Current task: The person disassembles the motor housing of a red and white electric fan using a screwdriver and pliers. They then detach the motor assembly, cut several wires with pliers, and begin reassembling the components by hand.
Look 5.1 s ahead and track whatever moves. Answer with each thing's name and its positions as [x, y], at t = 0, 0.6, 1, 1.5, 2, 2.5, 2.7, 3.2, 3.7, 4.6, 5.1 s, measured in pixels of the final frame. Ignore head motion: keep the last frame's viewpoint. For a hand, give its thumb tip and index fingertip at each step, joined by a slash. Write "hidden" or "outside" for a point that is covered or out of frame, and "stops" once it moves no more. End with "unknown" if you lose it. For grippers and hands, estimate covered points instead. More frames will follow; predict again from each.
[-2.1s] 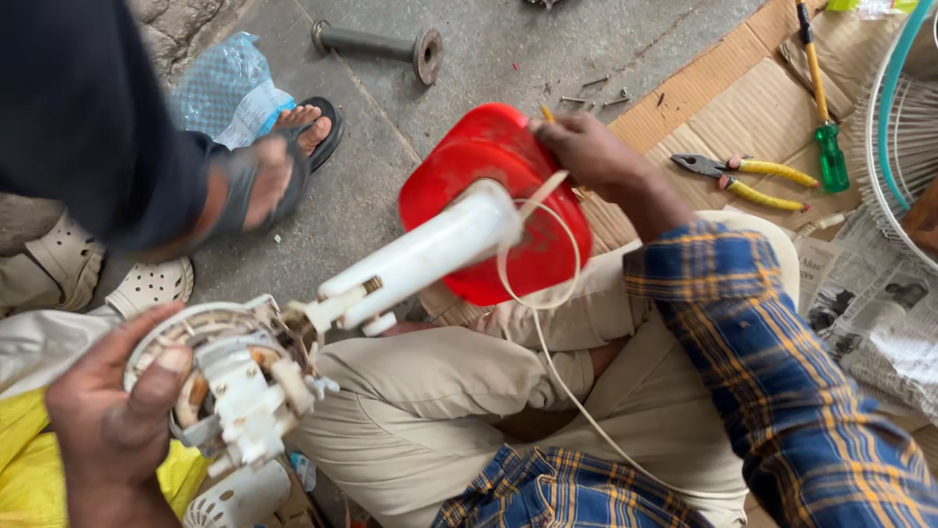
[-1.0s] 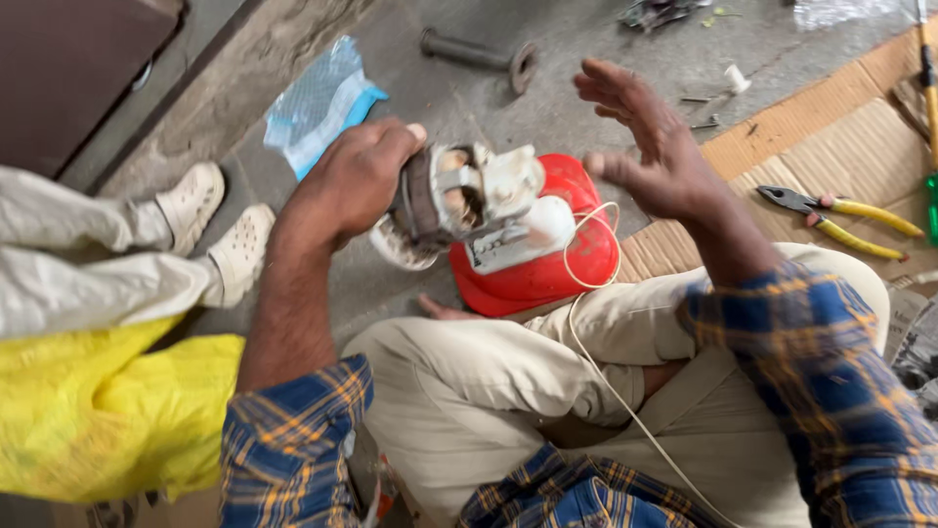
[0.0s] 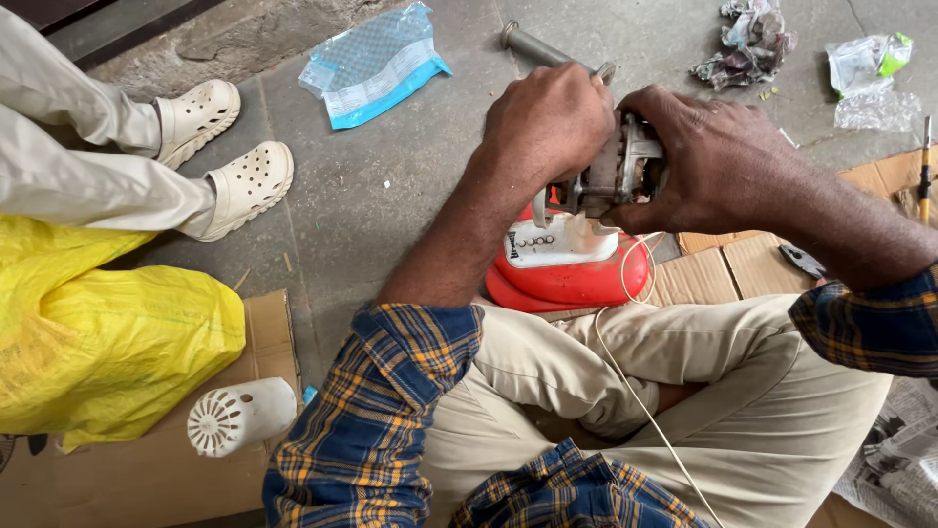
red and white fan stand: [564, 238] [570, 236] [571, 235] [576, 232] [579, 232] [583, 235] [588, 235] [587, 246] [593, 241] [592, 222] [592, 222]
fan motor assembly with white gearbox: [623, 161] [648, 169] [670, 176] [691, 178] [706, 186] [711, 198] [704, 207] [705, 225] [730, 208] [714, 274] [683, 285]
left hand: [600, 84]/[578, 103] [600, 105]/[584, 99] [599, 105]/[587, 102] [605, 109]/[594, 118] [608, 107]/[593, 116] [615, 102]/[597, 96] [614, 108]/[602, 98] [618, 106]/[616, 103] [628, 109]/[615, 118] [657, 284]/[660, 267] [641, 270]/[650, 243]
right hand: [613, 226]/[640, 112] [633, 232]/[666, 133] [654, 246]/[681, 128] [672, 251]/[704, 133] [679, 251]/[714, 141] [680, 254]/[726, 148] [684, 272]/[732, 165] [673, 272]/[724, 185] [709, 264]/[748, 166] [780, 276]/[738, 224] [742, 285]/[684, 247]

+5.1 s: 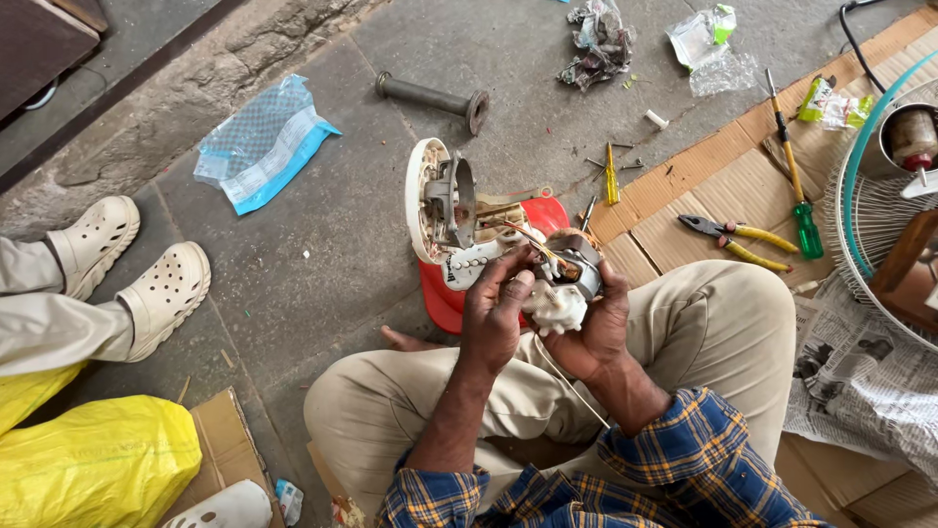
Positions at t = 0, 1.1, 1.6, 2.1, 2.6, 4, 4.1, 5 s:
fan motor assembly with white gearbox: [564, 279] [534, 303] [523, 297] [517, 291] [515, 288] [515, 289] [514, 287] [532, 283]
yellow-handled pliers: [733, 238] [733, 238] [735, 202] [614, 214] [607, 202] [585, 230] [587, 227] [593, 249]
left hand: [524, 277]/[527, 249] [543, 336]/[519, 264] [564, 325]/[510, 259] [564, 319]/[509, 257] [562, 319]/[513, 259] [554, 326]/[528, 271] [554, 324]/[525, 267] [557, 314]/[536, 252]
right hand: [608, 264]/[554, 244] [715, 206]/[725, 199] [736, 227]/[749, 188] [668, 213]/[634, 182] [667, 192]/[642, 165] [658, 220]/[583, 191] [656, 209]/[586, 191] [605, 286]/[606, 279]

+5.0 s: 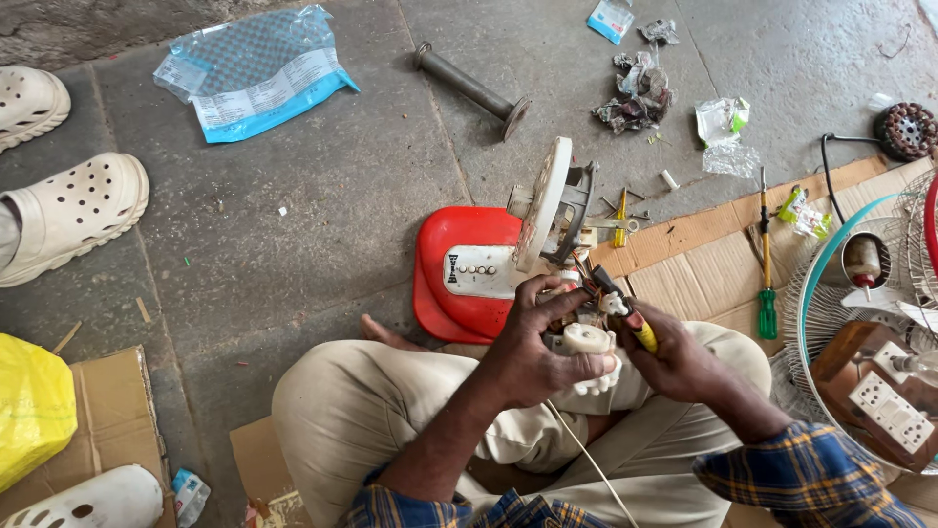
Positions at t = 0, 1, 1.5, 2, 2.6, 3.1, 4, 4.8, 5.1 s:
fan motor assembly with white gearbox: [582, 330] [562, 325] [562, 325] [565, 327] [565, 334] [555, 334] [558, 381] [561, 382] [566, 376]
yellow-handled pliers: [619, 305] [633, 292] [632, 309] [631, 301] [636, 302] [676, 299] [736, 321] stops
left hand: [609, 372]/[589, 298] [591, 378]/[586, 295] [589, 375]/[585, 301] [590, 382]/[588, 307] [588, 391]/[589, 313] [577, 383]/[577, 310] [555, 388]/[579, 358] [553, 386]/[584, 359] [532, 362]/[576, 346]
right hand: [626, 345]/[631, 340] [673, 297]/[665, 272] [654, 336]/[649, 324] [667, 329]/[625, 278] [686, 307]/[665, 287] [681, 359]/[683, 348] [582, 306]/[566, 272] [626, 299]/[593, 279] [639, 399]/[615, 326]

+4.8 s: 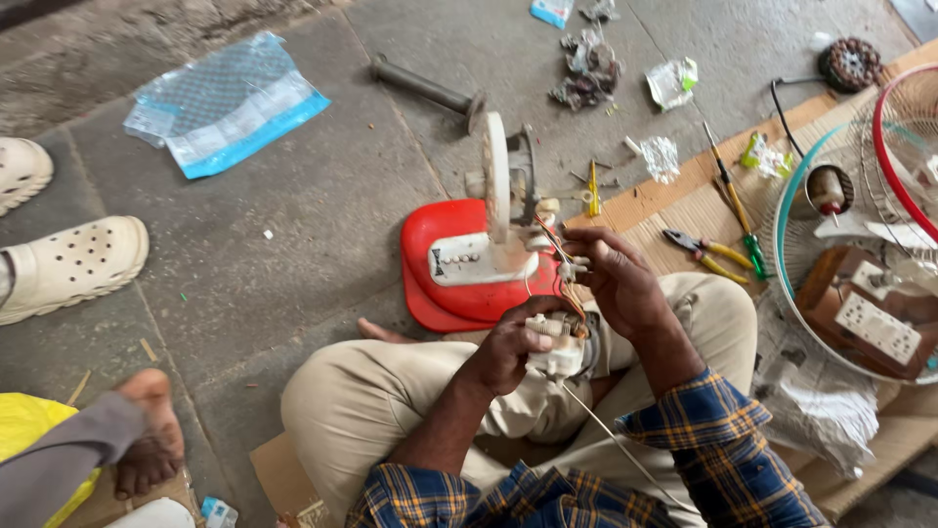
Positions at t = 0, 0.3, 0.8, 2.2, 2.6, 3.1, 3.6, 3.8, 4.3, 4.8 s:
fan motor assembly with white gearbox: [557, 340] [563, 334] [562, 328] [539, 333] [541, 333] [537, 325] [535, 318] [536, 319] [539, 307] [528, 292]
yellow-handled pliers: [705, 252] [705, 252] [705, 252] [705, 252] [705, 252] [705, 252] [705, 252] [705, 252] [705, 252] [676, 233]
left hand: [550, 345]/[575, 314] [527, 328]/[566, 305] [535, 340]/[552, 281] [521, 287]/[544, 308] [533, 294]/[532, 290] [524, 294]/[525, 289] [514, 293]/[510, 268] [528, 294]/[538, 291] [525, 295]/[536, 304] [521, 285]/[525, 291]
right hand: [601, 248]/[569, 237] [631, 338]/[598, 277] [563, 368]/[567, 283] [537, 357]/[552, 295] [534, 357]/[547, 295] [535, 358]/[554, 290] [530, 354]/[551, 283] [529, 355]/[549, 284] [557, 353]/[575, 269] [676, 252]/[676, 227]

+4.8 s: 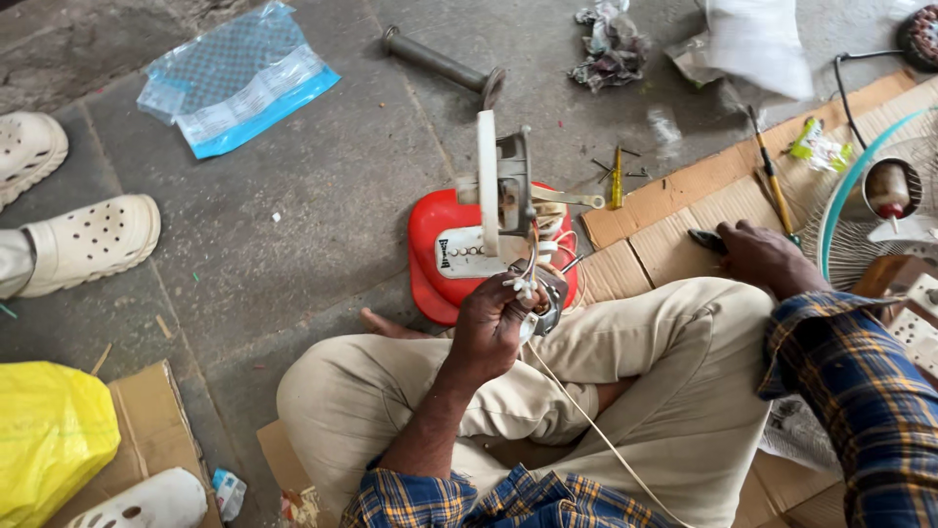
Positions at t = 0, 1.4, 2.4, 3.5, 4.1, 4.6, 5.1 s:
red and white fan stand: [495, 238] [495, 238] [495, 238] [513, 251] [365, 154] [380, 172] [380, 172]
fan motor assembly with white gearbox: [539, 301] [497, 283] [501, 287] [438, 287] [424, 279] [507, 283] [539, 271]
yellow-handled pliers: [718, 243] [577, 290] [594, 299] [663, 272] stops
left hand: [532, 293]/[537, 299] [529, 311]/[533, 300] [523, 321]/[538, 310] [427, 276]/[434, 277] [413, 271]/[422, 273] [458, 261]/[470, 270] [535, 296]/[513, 252]
right hand: [716, 263]/[720, 236] [652, 326]/[575, 283] [613, 336]/[622, 338] [530, 279]/[541, 235] [414, 189]/[417, 126] [560, 272]/[522, 257] [555, 270]/[538, 259]

